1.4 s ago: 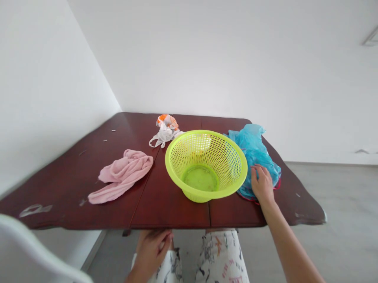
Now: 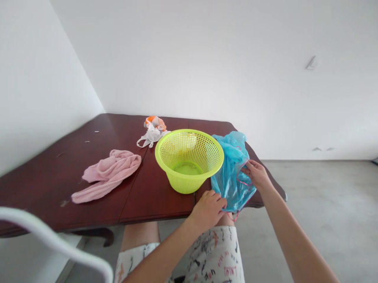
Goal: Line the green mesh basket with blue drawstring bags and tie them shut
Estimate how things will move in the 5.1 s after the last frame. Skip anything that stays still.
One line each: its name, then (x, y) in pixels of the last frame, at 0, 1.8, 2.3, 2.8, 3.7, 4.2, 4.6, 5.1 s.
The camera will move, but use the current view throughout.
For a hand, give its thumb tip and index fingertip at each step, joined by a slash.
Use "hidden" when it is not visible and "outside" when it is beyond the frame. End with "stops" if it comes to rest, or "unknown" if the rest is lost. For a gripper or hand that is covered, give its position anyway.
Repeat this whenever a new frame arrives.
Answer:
blue drawstring bag: (232, 179) (189, 238) (173, 270) (195, 280) outside outside outside (195, 268)
left hand: (226, 215)/(224, 209) (126, 250)/(140, 237) (118, 216)/(122, 221) (118, 225)/(144, 233) (160, 243)/(172, 244) (177, 273)/(177, 261) (173, 261)/(177, 257) (134, 259)/(142, 258)
right hand: (244, 161)/(244, 164) (234, 213)/(227, 211) (221, 265)/(218, 269) (253, 241)/(246, 244) (249, 282)/(221, 273) (209, 256)/(209, 256) outside/(192, 250) (233, 234)/(240, 242)

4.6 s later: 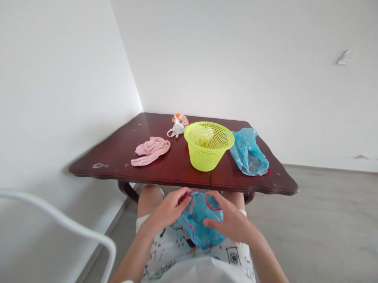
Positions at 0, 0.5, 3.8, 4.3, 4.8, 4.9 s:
blue drawstring bag: (201, 220) (208, 213) (209, 122) (201, 126) (203, 152) (203, 151)
left hand: (194, 197)/(196, 199) (169, 198)/(173, 199) (174, 129)/(180, 132) (206, 149)/(208, 151) (196, 134)/(199, 131) (192, 131)/(199, 130)
right hand: (207, 220)/(206, 198) (237, 196)/(242, 202) (226, 111)/(226, 110) unknown

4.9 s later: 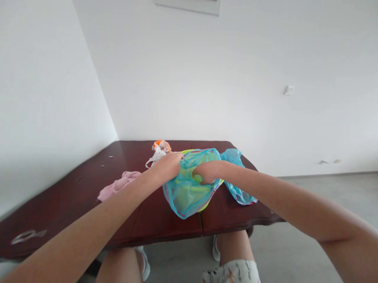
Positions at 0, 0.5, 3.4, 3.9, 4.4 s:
blue drawstring bag: (190, 186) (197, 170) (201, 176) (201, 173) (201, 178)
left hand: (175, 163)/(183, 160) (171, 162)/(180, 153) (199, 187)/(194, 185) (201, 181)/(197, 185) (206, 165)/(205, 167)
right hand: (205, 182)/(195, 178) (220, 164)/(214, 159) (192, 184)/(191, 177) unknown

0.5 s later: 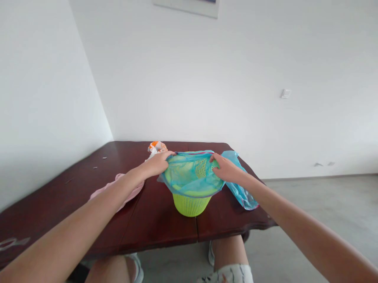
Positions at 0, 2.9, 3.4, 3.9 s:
blue drawstring bag: (192, 173) (196, 179) (196, 176) (196, 182)
left hand: (165, 165)/(175, 156) (194, 191)/(189, 189) (196, 185)/(192, 189) (201, 168)/(200, 171)
right hand: (216, 168)/(209, 162) (186, 188)/(185, 180) unknown

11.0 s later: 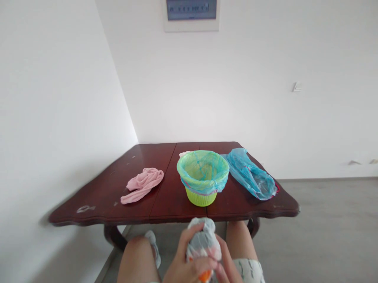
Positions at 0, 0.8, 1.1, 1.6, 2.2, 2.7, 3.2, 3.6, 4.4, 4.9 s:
blue drawstring bag: (203, 171) (203, 171) (203, 171) (203, 169) (200, 166) (200, 165) (203, 164) (203, 156) (211, 170) (212, 165)
crumpled white and orange plastic bag: (203, 248) (202, 176) (201, 176) (201, 176) (201, 176) (201, 176) (201, 176) (201, 176) hidden hidden
left hand: (198, 249)/(202, 233) (203, 179)/(203, 170) (187, 192)/(192, 182) (186, 189)/(189, 188) (197, 184)/(198, 183) (190, 174)/(185, 180) unknown
right hand: (212, 261)/(208, 238) (240, 259)/(235, 257) (241, 252)/(237, 251) (222, 191)/(218, 186) (205, 188)/(204, 184) (232, 171)/(226, 169) (226, 155)/(226, 157) (233, 136)/(234, 140) (240, 172)/(254, 183) (251, 164)/(256, 166)

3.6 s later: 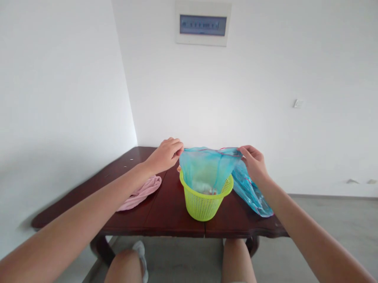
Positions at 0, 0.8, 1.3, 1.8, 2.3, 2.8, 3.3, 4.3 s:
blue drawstring bag: (207, 167) (216, 183) (218, 178) (218, 201) (196, 192) (220, 197) (209, 191) (214, 186)
left hand: (177, 154)/(179, 156) (191, 166)/(185, 162) (190, 153)/(188, 159) (189, 181)/(196, 177) (234, 211)/(238, 210) (190, 162)/(201, 171) (162, 142)/(168, 142) (153, 158)/(179, 135)
right hand: (239, 148)/(239, 152) (246, 187)/(260, 200) (256, 179)/(261, 182) (240, 187)/(249, 204) (246, 196)/(241, 217) (287, 186)/(277, 172) (262, 189)/(251, 197) (272, 181)/(273, 162)

